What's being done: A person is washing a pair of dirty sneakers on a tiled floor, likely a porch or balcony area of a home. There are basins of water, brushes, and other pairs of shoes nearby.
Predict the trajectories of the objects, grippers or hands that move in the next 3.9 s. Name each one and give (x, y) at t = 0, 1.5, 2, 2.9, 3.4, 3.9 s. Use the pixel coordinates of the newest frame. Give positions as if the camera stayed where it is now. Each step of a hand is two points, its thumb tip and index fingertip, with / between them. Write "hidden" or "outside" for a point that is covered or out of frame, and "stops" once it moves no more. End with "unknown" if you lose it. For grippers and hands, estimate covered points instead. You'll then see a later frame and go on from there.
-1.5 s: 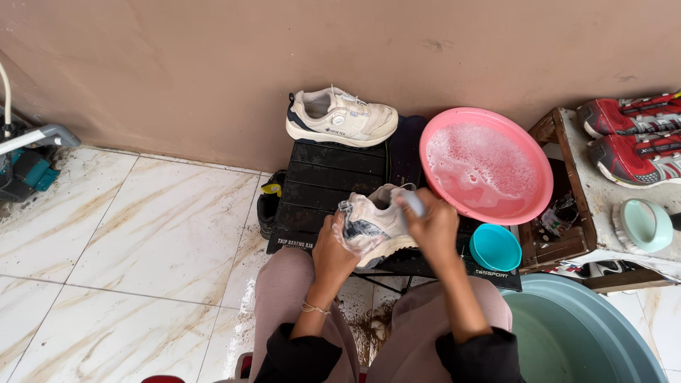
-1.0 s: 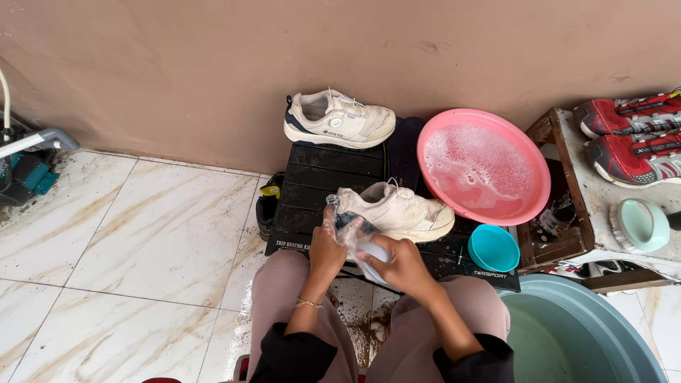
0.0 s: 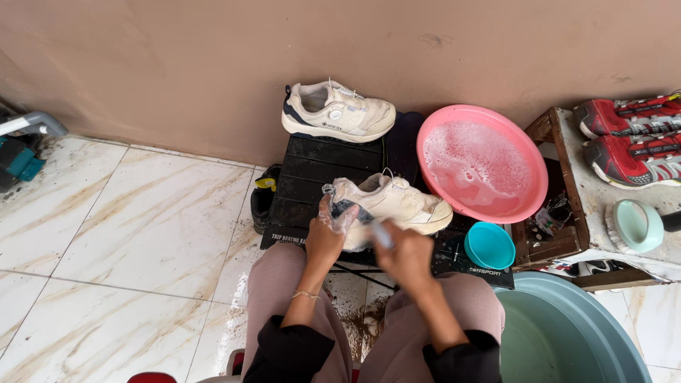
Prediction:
gray-blue scrub brush: (381, 236) (331, 263) (373, 245) (413, 221) (376, 232) (419, 220)
left hand: (358, 208)/(328, 195) (360, 208)/(348, 210) (363, 209)/(332, 206) (366, 210)/(324, 205) (347, 226)/(318, 211) (361, 217)/(334, 209)
right hand: (370, 237)/(378, 232) (336, 270)/(322, 254) (361, 253)/(366, 245) (403, 226)/(400, 221) (358, 241)/(369, 259) (399, 222)/(404, 228)

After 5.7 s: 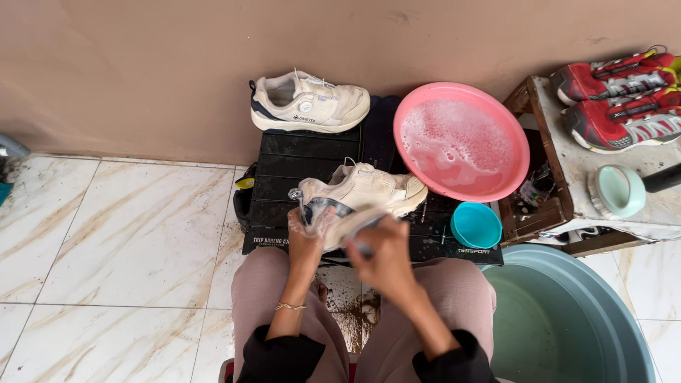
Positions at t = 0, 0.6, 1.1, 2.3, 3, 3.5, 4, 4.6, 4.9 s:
gray-blue scrub brush: (364, 231) (409, 207) (400, 196) (375, 194) (364, 206) (385, 195) (383, 203) (349, 212) (336, 224)
left hand: (332, 210)/(310, 205) (330, 203)/(309, 201) (334, 213)/(311, 202) (345, 221)/(306, 197) (350, 228)/(312, 200) (355, 231)/(314, 202) (355, 231)/(313, 201) (352, 240)/(321, 207) (335, 229)/(314, 202)
right hand: (343, 236)/(357, 249) (386, 211)/(395, 219) (376, 202)/(385, 206) (360, 196)/(370, 205) (358, 201)/(371, 212) (363, 200)/(375, 208) (365, 204)/(375, 210) (330, 220)/(348, 230) (312, 236)/(327, 242)

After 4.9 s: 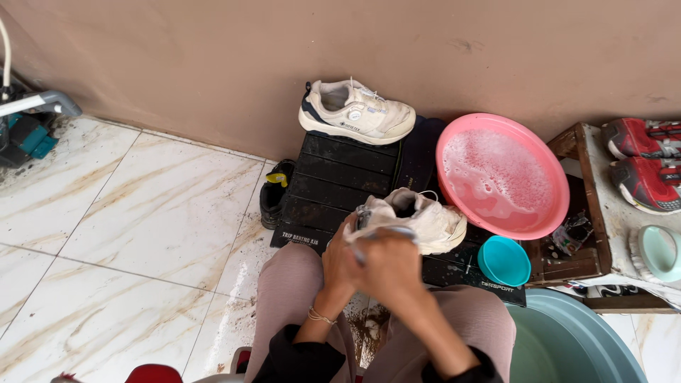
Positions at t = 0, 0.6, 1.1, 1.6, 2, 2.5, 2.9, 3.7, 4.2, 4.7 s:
soapy cream sneaker with navy heel: (408, 221) (403, 217) (385, 230) (387, 212) (398, 209) (392, 208) (390, 207) (392, 206) (398, 210) (387, 211)
gray-blue scrub brush: (379, 236) (374, 223) (418, 225) (427, 223) (380, 232) (388, 210) (392, 209) (393, 219) (377, 232) (401, 220)
left hand: (373, 240)/(355, 210) (382, 242)/(361, 204) (387, 262)/(367, 203) (390, 245)/(346, 205) (401, 253)/(355, 208) (408, 249)/(362, 209) (405, 246)/(361, 209) (399, 238)/(359, 213) stops
right hand: (353, 243)/(367, 253) (364, 223)/(377, 227) (418, 204)/(418, 213) (436, 209)/(428, 207) (367, 232)/(374, 235) (370, 220)/(385, 221) (373, 218)/(387, 224) (381, 222)/(388, 229) (364, 231)/(372, 238) (381, 222)/(391, 225)

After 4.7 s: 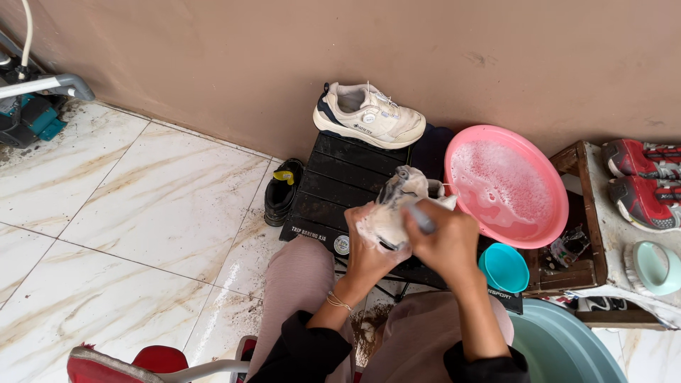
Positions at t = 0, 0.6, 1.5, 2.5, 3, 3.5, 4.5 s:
soapy cream sneaker with navy heel: (404, 207) (410, 209) (414, 211) (427, 216) (415, 217) stops
gray-blue scrub brush: (419, 216) (404, 236) (397, 230) (391, 228) (423, 206) (396, 238) (390, 219)
left hand: (410, 236)/(374, 211) (411, 233)/(385, 225) (411, 242)/(378, 223) (422, 255)/(391, 233) (417, 251)/(392, 234) (418, 253)/(391, 247) (393, 251)/(373, 203)
right hand: (400, 217)/(409, 221) (394, 234)/(406, 245) (389, 227)/(396, 234) (393, 230)/(403, 236) (406, 212)/(416, 216) (386, 234)/(396, 238) (377, 233)/(391, 228)

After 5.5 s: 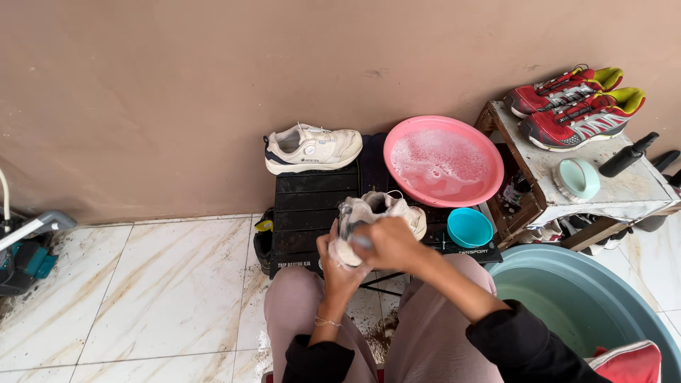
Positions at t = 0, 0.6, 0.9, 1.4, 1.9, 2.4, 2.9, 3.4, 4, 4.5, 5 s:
gray-blue scrub brush: (361, 235) (348, 229) (370, 203) (350, 239) (363, 218) (357, 245) (370, 223) (361, 240) (353, 240) (356, 211) (347, 240)
left hand: (370, 258)/(337, 222) (371, 259)/(339, 222) (370, 258)/(335, 219) (367, 247)/(331, 221) (375, 247)/(347, 215) (371, 251)/(346, 218) (377, 253)/(356, 231) (368, 244)/(345, 222) (364, 243)/(341, 227) (368, 249)/(345, 228) (361, 243)/(343, 229)
right hand: (354, 245)/(363, 246) (341, 231)/(351, 225) (355, 212)/(367, 208) (340, 238)/(353, 238) (352, 225)/(364, 223) (334, 253)/(344, 248) (351, 235)/(364, 231) (343, 247)/(357, 248) (336, 245)/(349, 245) (343, 219)/(356, 219) (340, 238)/(352, 242)

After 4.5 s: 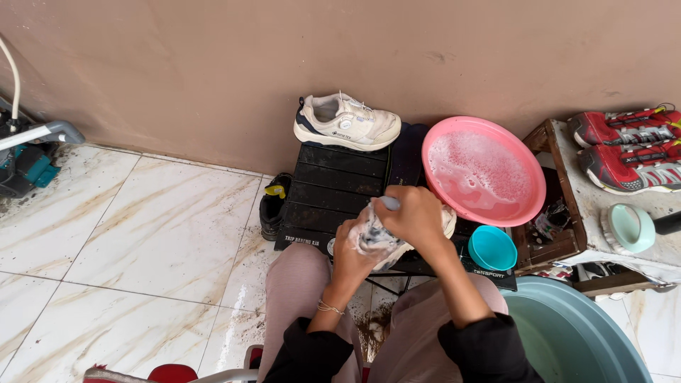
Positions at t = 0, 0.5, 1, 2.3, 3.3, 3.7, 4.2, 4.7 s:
soapy cream sneaker with navy heel: (396, 229) (405, 219) (403, 218) stops
gray-blue scrub brush: (389, 204) (372, 232) (429, 228) (428, 229) (365, 229) (366, 227) (384, 206) (367, 222)
left hand: (389, 246)/(369, 217) (383, 238)/(366, 218) (402, 239)/(366, 200) (396, 239)/(370, 194) (383, 240)/(358, 207) (389, 236)/(365, 210) stops
right hand: (373, 209)/(387, 212) (365, 228)/(377, 235) (415, 238)/(424, 228) (409, 232)/(408, 240) (353, 229)/(364, 235) (353, 233)/(367, 234) (369, 220)/(388, 220) (356, 221)/(372, 221)

